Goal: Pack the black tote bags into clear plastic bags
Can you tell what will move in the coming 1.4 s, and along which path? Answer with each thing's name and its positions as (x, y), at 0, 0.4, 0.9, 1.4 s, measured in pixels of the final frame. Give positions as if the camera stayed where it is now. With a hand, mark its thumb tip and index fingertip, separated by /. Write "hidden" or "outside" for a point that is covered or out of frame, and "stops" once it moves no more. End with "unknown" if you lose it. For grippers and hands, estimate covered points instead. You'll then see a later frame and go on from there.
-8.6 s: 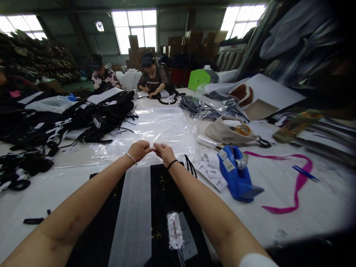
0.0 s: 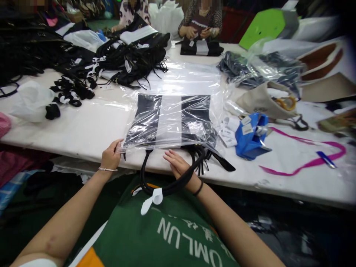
black tote bag with white paper band: (170, 124) (168, 122) (164, 116) (162, 118)
clear plastic bag: (171, 119) (169, 119) (163, 119) (159, 124)
left hand: (120, 144)/(121, 139) (116, 151)/(117, 144) (113, 166)/(110, 157) (101, 146)/(104, 151)
right hand: (171, 162)/(163, 154) (160, 138)/(154, 130) (162, 136)/(157, 128) (201, 176)/(189, 171)

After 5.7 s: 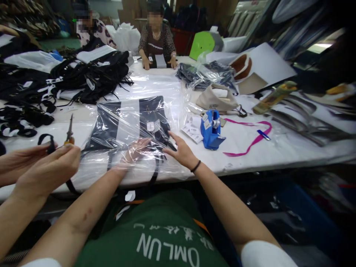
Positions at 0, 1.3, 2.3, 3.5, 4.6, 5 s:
clear plastic bag: (132, 137) (137, 142) (126, 135) (131, 142) (134, 145) (136, 143)
left hand: (133, 148)/(139, 140) (171, 132)/(165, 135) (70, 196)/(73, 190) (71, 198)/(69, 191) (75, 199)/(71, 193) (77, 201)/(72, 194)
right hand: (161, 152)/(164, 134) (194, 175)/(189, 166) (94, 152)/(89, 151) (90, 143)/(86, 135) (148, 138)/(143, 132) unknown

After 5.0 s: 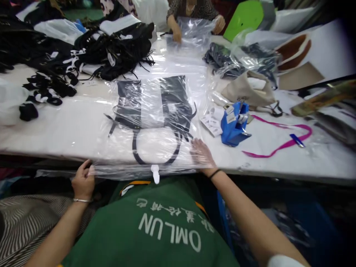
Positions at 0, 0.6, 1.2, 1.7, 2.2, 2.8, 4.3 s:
black tote bag with white paper band: (152, 105) (152, 105) (154, 108) (153, 109) (152, 124) (152, 126) (152, 115)
clear plastic bag: (151, 125) (155, 127) (155, 126) (153, 129) (152, 141) (153, 136) (154, 124)
left hand: (94, 168)/(90, 161) (123, 139)/(122, 131) (126, 122)/(122, 113) (113, 118)/(106, 120) (104, 136)/(97, 132) (140, 103)/(133, 97) (177, 127)/(183, 127)

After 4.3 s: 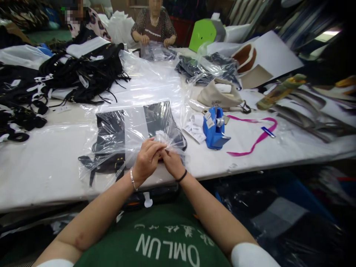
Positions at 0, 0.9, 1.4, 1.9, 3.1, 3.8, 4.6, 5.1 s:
left hand: (160, 149)/(165, 147) (153, 135)/(160, 129) (152, 135)/(159, 129) (153, 135)/(159, 130) (153, 134)/(160, 129) (155, 145)/(163, 138) (157, 163)/(157, 158) (170, 161)/(173, 156)
right hand: (163, 150)/(157, 151) (165, 139)/(165, 135) (163, 133)/(164, 131) (157, 133)/(161, 131) (164, 128)/(164, 127) unknown

